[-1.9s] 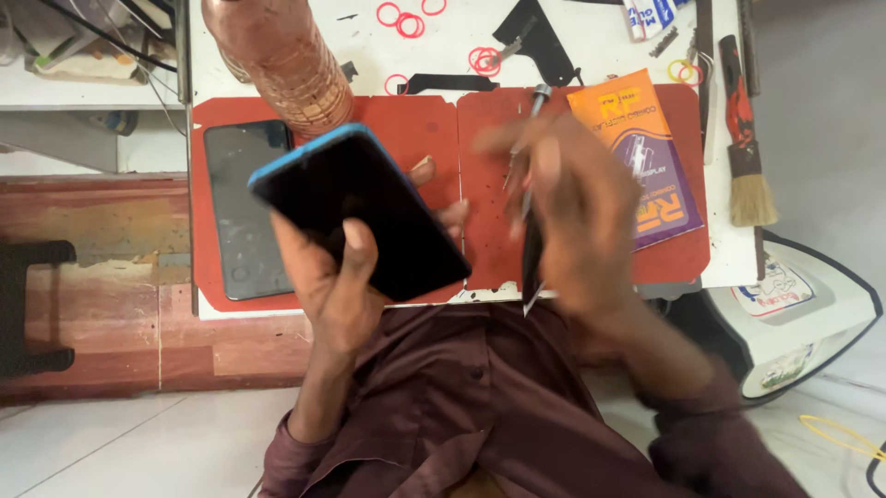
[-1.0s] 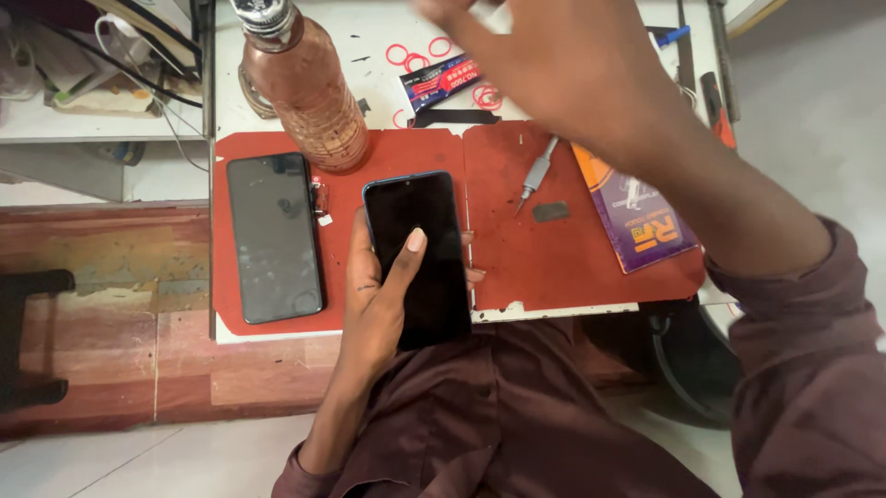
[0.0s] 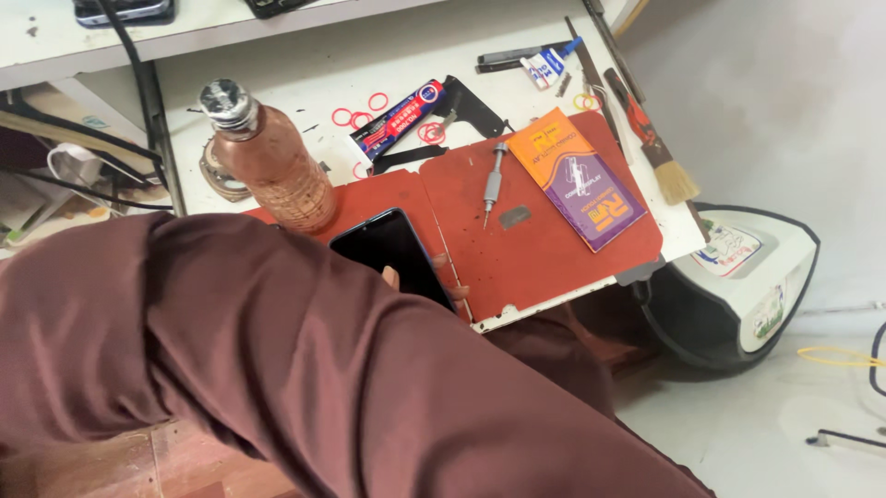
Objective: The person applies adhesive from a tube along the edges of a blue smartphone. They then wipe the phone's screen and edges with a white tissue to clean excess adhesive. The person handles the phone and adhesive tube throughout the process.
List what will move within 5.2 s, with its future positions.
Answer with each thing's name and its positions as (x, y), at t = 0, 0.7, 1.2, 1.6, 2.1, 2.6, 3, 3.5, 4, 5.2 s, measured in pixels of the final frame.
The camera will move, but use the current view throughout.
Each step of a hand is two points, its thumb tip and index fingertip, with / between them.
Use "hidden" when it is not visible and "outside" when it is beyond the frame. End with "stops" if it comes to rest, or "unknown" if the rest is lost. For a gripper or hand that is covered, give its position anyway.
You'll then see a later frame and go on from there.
blue smartphone: (393, 266) (370, 338) (354, 371) (250, 453) (357, 364) (401, 275) (428, 307) (382, 332) (386, 334) (357, 369)
crumpled white tissue: hidden hidden hidden (354, 290) (364, 192) stops
pink sheet with white border: hidden hidden (340, 279) (274, 382) (374, 287) (614, 133) (465, 255) (427, 292) (431, 293) (400, 353)
orange and purple packet: (576, 180) (576, 180) (576, 180) (576, 180) (576, 180) (576, 180) (576, 180) (576, 180) (576, 180) (692, 80)
silver precision screwdriver: (493, 183) (493, 183) (493, 183) (493, 183) (493, 183) (493, 183) (493, 183) (530, 112) stops
left hand: (361, 310)/(320, 276) (358, 323)/(328, 280) (313, 379)/(343, 300) (215, 476)/(246, 383) (338, 346)/(368, 289) (382, 237)/(412, 230) (415, 271)/(452, 239) (355, 292)/(407, 261) (353, 297)/(408, 266) (317, 369)/(376, 347)

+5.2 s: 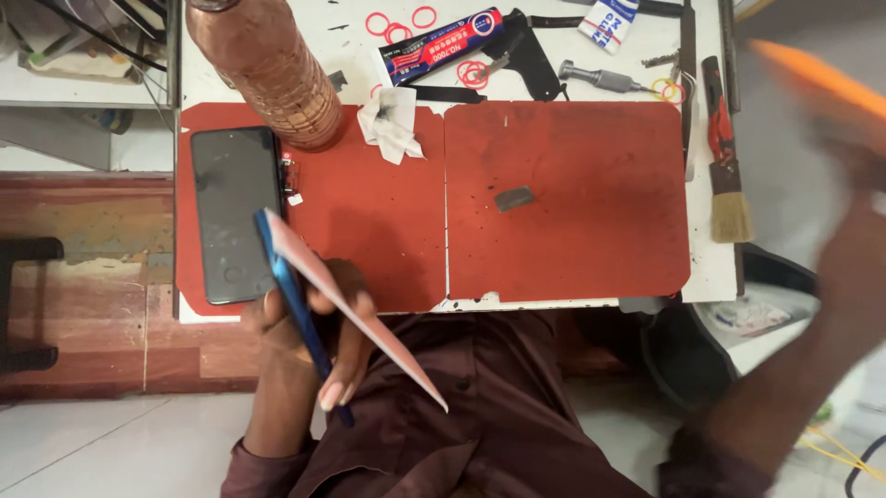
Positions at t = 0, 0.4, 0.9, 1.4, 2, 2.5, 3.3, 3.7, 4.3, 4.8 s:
blue smartphone: (303, 315) (289, 313) (291, 301) (263, 313) (302, 297) (313, 306) (269, 408) (277, 403) (348, 314) (364, 300)
pink sheet with white border: (356, 311) (347, 305) (348, 289) (317, 302) (353, 289) (365, 295) (308, 361) (324, 365) (407, 297) (429, 280)
orange and purple packet: (824, 80) (496, 229) (570, 168) (696, 137) (571, 212) (543, 206) (411, 209) (438, 209) (854, 267) hidden
small grey strip: (514, 198) (514, 198) (550, 243) (516, 150) stops
white bin lid with stickers: (759, 315) (759, 315) (759, 315) (759, 315) (759, 315) (759, 315) (759, 315) (759, 315) (759, 315) (802, 356)
left hand: (264, 303)/(326, 300) (250, 291)/(302, 282) (253, 274)/(305, 263) (216, 309)/(267, 302) (260, 285)/(321, 273) (276, 289)/(339, 276) (245, 343)/(307, 339) (255, 341)/(318, 332) (323, 302)/(391, 294) (359, 270)/(404, 244)
right hand: (777, 157)/(794, 114) (576, 173)/(537, 167) (667, 149)/(631, 146) (760, 166)/(752, 153) (595, 250)/(599, 227) (606, 241)/(609, 217) (501, 214)/(448, 193) (555, 208)/(517, 198) (810, 282)/(876, 304) (722, 280)/(738, 292)

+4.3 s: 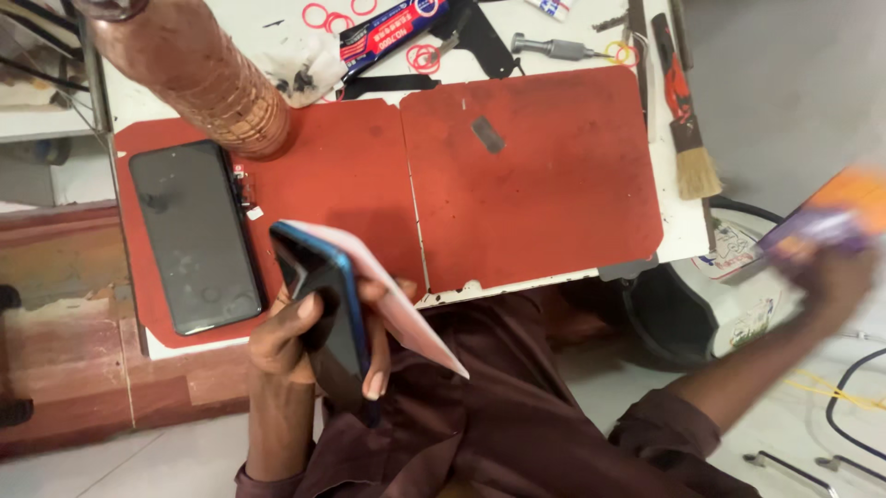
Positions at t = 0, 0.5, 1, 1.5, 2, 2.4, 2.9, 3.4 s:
blue smartphone: (327, 318) (344, 302) (348, 291) (402, 266) (355, 222) (394, 214) (433, 237) (436, 236)
pink sheet with white border: (388, 295) (409, 275) (403, 253) (458, 214) (566, 132) (557, 140) stops
white bin lid with stickers: (748, 277) (786, 314) (799, 277) (740, 337) stops
left hand: (299, 308)/(370, 293) (335, 272)/(380, 241) (330, 248)/(391, 226) (376, 213)/(452, 185) (293, 213)/(354, 141) (375, 234)/(401, 163) (398, 300)/(343, 165) (394, 298)/(371, 194)
right hand: (791, 240)/(855, 255) (706, 247)/(722, 256) (732, 192)/(735, 187) (532, 258)/(524, 206) (633, 112)/(634, 93) (450, 310)/(454, 165) (486, 286)/(462, 190) (485, 284)/(470, 194)

